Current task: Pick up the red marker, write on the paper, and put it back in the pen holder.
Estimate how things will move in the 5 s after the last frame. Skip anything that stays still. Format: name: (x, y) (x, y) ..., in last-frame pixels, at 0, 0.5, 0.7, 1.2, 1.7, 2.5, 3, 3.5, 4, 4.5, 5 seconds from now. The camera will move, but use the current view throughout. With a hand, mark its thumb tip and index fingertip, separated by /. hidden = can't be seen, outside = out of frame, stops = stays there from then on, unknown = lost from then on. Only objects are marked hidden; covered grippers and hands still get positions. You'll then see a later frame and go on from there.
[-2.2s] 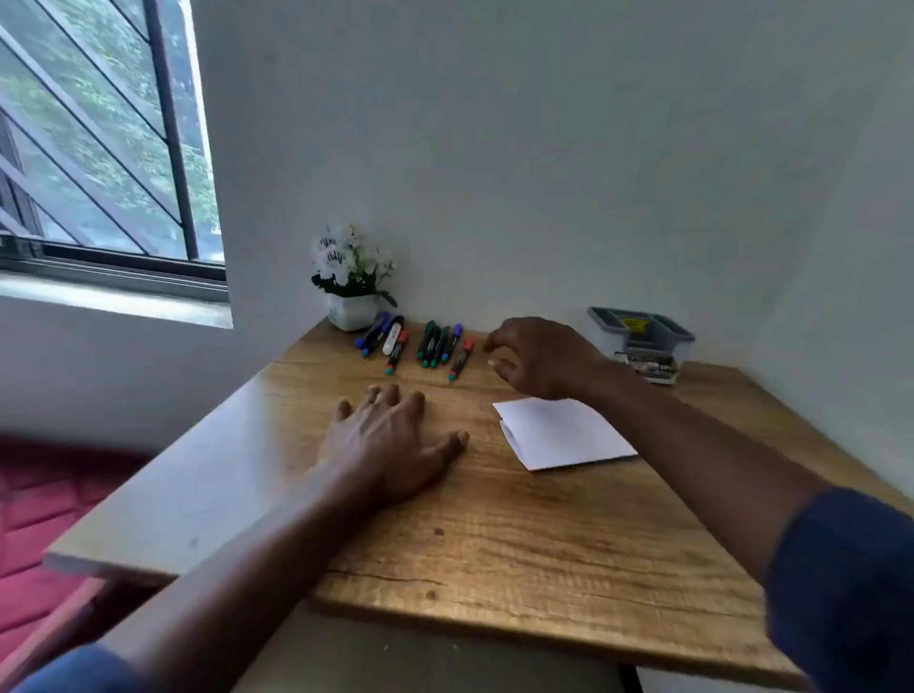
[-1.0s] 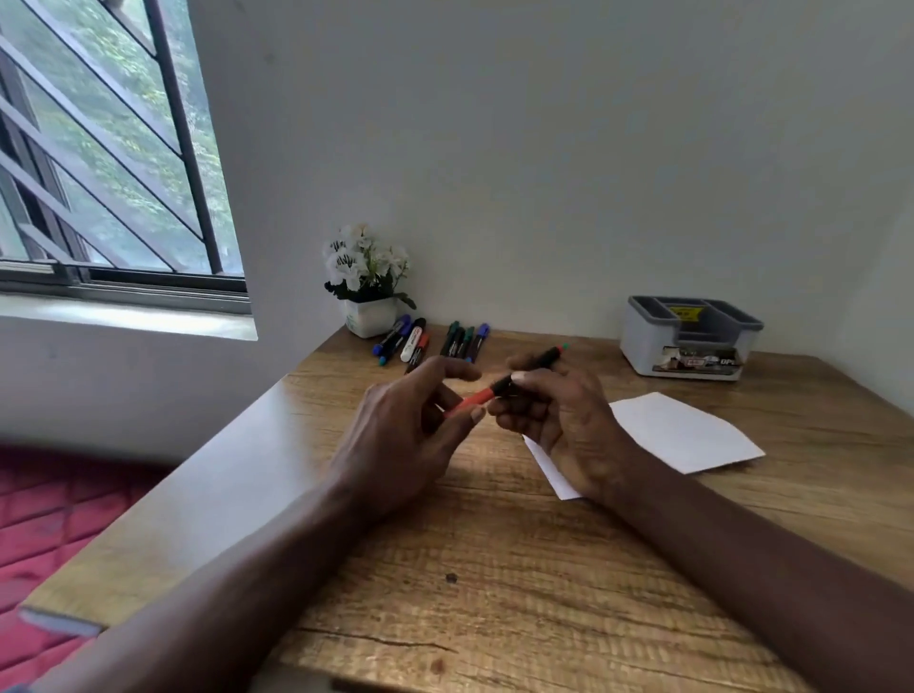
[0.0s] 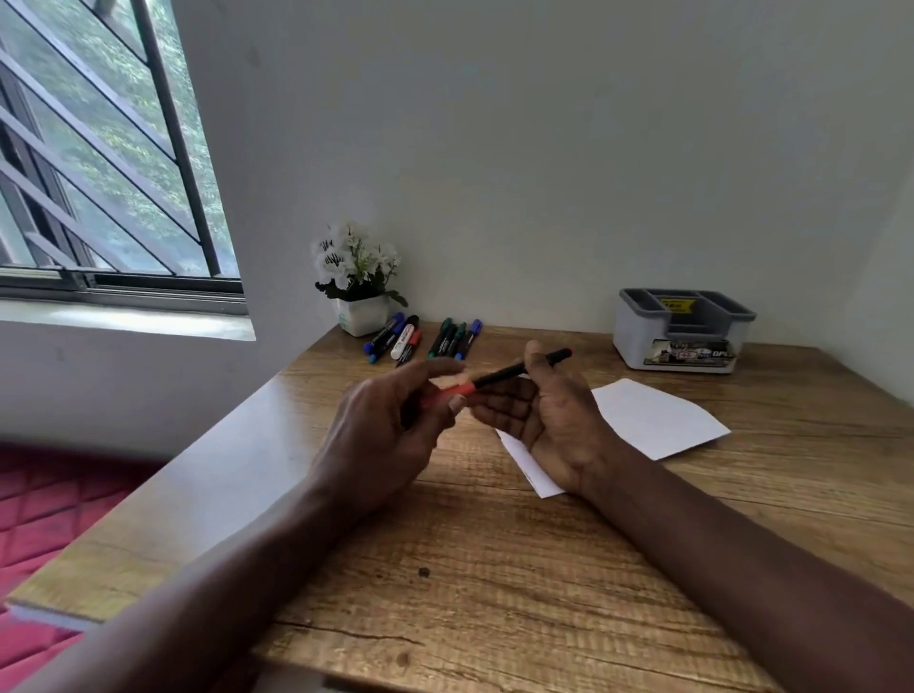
red marker: (507, 373) (574, 340) (572, 353) (558, 343) (552, 393) (542, 394) (546, 393) (547, 389) (552, 387) stops
red marker cap: (450, 393) (484, 368) (488, 381) (476, 386) stops
folded white paper: (614, 432) (614, 432) (614, 432) (568, 436) stops
left hand: (458, 396)/(464, 359) (493, 365)/(472, 363) (501, 379)/(479, 375) (481, 417)/(444, 364) (479, 419)/(447, 369) stops
right hand: (526, 342)/(494, 368) (574, 313)/(563, 335) (574, 328)/(557, 348) (565, 316)/(524, 346) (502, 394)/(488, 406) (494, 421)/(502, 428) (494, 419)/(500, 427) (496, 416)/(505, 424) (499, 409)/(508, 420) stops

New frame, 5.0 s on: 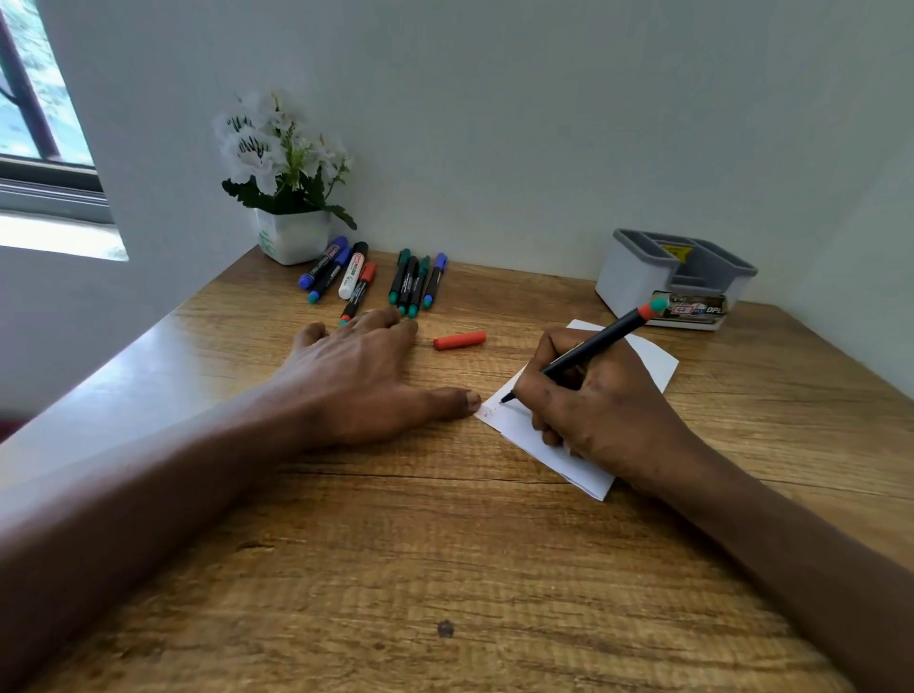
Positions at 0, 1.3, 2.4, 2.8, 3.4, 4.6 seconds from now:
red marker: (586, 350) (592, 344) (613, 327) (611, 329) (582, 331) (595, 296)
red marker cap: (458, 342) (458, 342) (462, 340) (477, 318) (494, 338) (577, 238)
left hand: (477, 391)/(419, 323) (476, 393)/(419, 324) (477, 345)/(472, 315) (472, 322)/(479, 315) (487, 343)/(499, 335) (495, 362)/(463, 319)
right hand: (509, 372)/(526, 390) (520, 362)/(535, 380) (549, 329)/(531, 344) (574, 311)/(522, 330) (546, 319)/(536, 336) (622, 244)/(570, 249)

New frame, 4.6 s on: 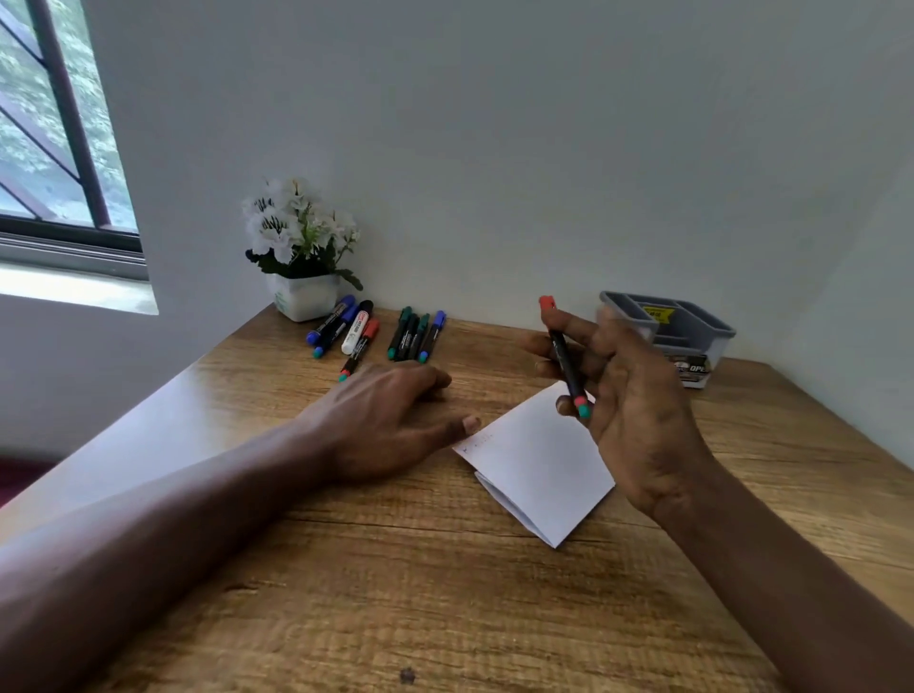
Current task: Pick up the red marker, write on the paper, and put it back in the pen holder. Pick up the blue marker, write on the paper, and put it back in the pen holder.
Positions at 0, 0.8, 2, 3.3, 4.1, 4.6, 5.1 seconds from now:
red marker: (566, 360) (663, 239) (616, 295) stops
red marker cap: (548, 309) (692, 191) (620, 275) stops
blue marker: (431, 337) (431, 337) (431, 337) (555, 291) (538, 380) (533, 385) (588, 363)
blue marker cap: (438, 319) (438, 319) (438, 319) (515, 326) (466, 393) (477, 405) (459, 408)
left hand: (476, 419)/(453, 376) (474, 435)/(459, 372) (475, 435)/(461, 373) (472, 435)/(463, 370) (477, 400)/(500, 382) (471, 407)/(512, 382) (459, 409)/(459, 397)
right hand: (587, 315)/(543, 317) (663, 235)/(708, 164) (501, 316)/(484, 306) (526, 318)/(528, 315) (520, 375)/(502, 376) (517, 370)/(492, 382) (580, 340)/(557, 359)

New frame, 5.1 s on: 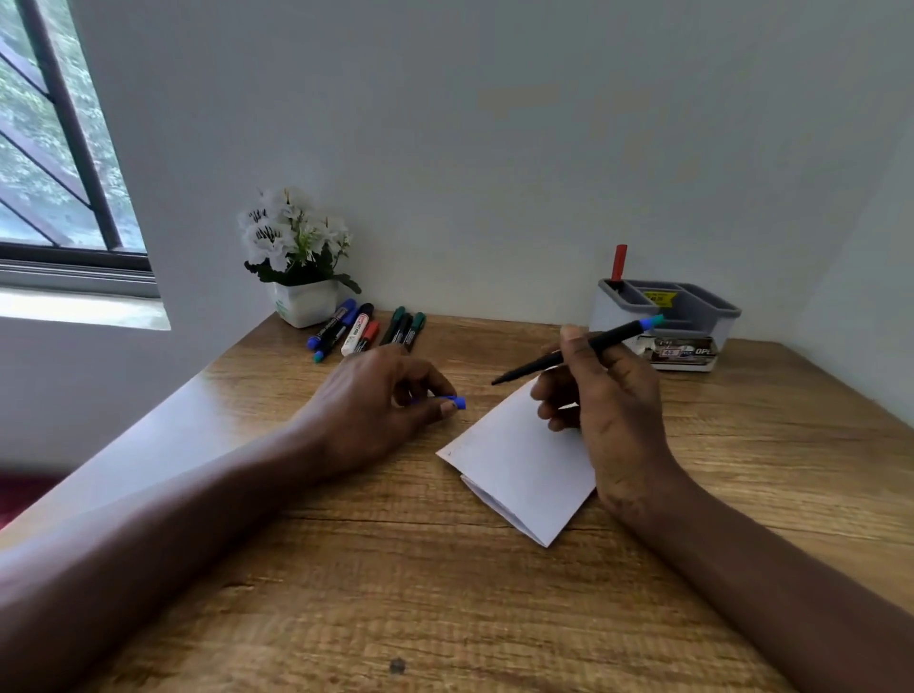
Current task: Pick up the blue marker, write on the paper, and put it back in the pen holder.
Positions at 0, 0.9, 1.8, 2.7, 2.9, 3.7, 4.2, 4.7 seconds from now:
blue marker: (577, 350) (554, 407) (524, 385) (528, 384) (531, 382) (537, 377) stops
blue marker cap: (454, 403) (434, 411) stops
left hand: (454, 404)/(454, 392) (465, 439)/(431, 373) (455, 442)/(434, 376) stops
right hand: (569, 328)/(548, 348) (487, 400)/(473, 410) (476, 424)/(486, 430) (481, 419)/(491, 427) (481, 417)/(492, 426) (487, 405)/(500, 420) (486, 407)/(500, 418) (493, 401)/(504, 416)

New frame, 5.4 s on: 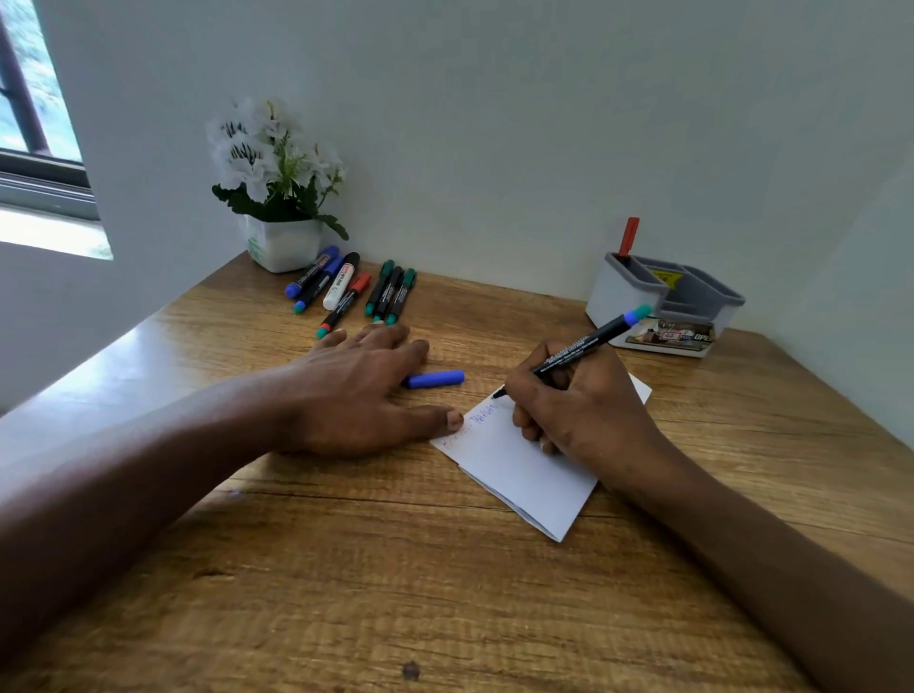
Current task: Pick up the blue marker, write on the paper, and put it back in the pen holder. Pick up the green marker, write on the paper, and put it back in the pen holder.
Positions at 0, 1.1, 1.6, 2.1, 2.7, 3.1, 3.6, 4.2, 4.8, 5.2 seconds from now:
blue marker: (573, 351) (589, 361) (573, 354) (586, 350) (596, 324) (674, 268) (658, 235) (629, 254) stops
blue marker cap: (434, 379) (470, 356) (497, 363) (507, 359) (558, 281) (710, 211) (673, 201) (633, 232) stops
left hand: (462, 414)/(437, 343) (463, 364)/(475, 354) (483, 374)/(495, 363) (495, 369)/(498, 359) (472, 403)/(474, 346) (470, 411)/(480, 356) (472, 408)/(482, 353) (471, 407)/(484, 352) (471, 409)/(479, 360) (471, 409)/(474, 357)
right hand: (506, 371)/(513, 387) (553, 346)/(528, 347) (529, 346)/(518, 359) (534, 346)/(523, 352) (606, 287)/(564, 285) (670, 254)/(739, 181) (652, 234)/(676, 170) (652, 242)/(678, 167) (447, 272)/(412, 254) (436, 294)/(399, 269)

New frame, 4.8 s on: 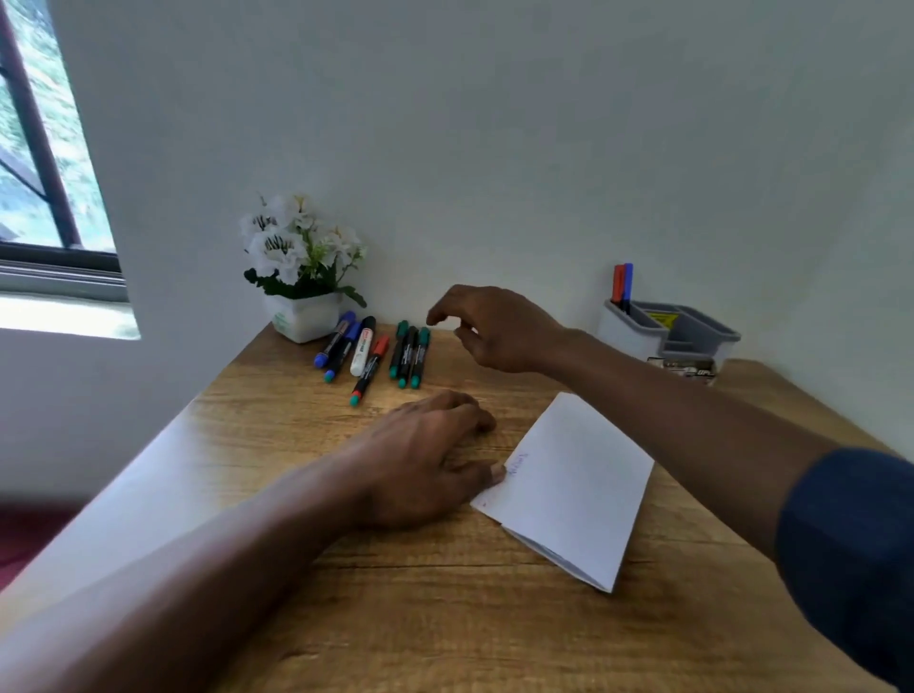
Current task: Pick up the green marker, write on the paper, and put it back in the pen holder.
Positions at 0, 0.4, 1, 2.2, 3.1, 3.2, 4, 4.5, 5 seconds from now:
green marker: (420, 357) (423, 358) (541, 288) (609, 369) (554, 436) (554, 435) (591, 428) (580, 409) (578, 410)
green marker cap: (424, 337) (427, 337) (509, 332) (501, 410) (457, 437) stops
folded white paper: (570, 484) (570, 484) (570, 484) (570, 484) (552, 506) (552, 507) (544, 509) stops
left hand: (505, 465)/(504, 415) (504, 465)/(499, 413) (504, 444)/(500, 390) (503, 419)/(505, 410) (495, 449)/(447, 392) (492, 457)/(447, 392) (494, 463)/(451, 392) stops
right hand: (462, 331)/(429, 317) (452, 350)/(415, 329) (523, 312)/(529, 295) (584, 352)/(566, 366) (511, 454)/(502, 414) (509, 456)/(501, 412) (520, 438)/(518, 431) (522, 443)/(529, 447) (521, 439)/(531, 448)

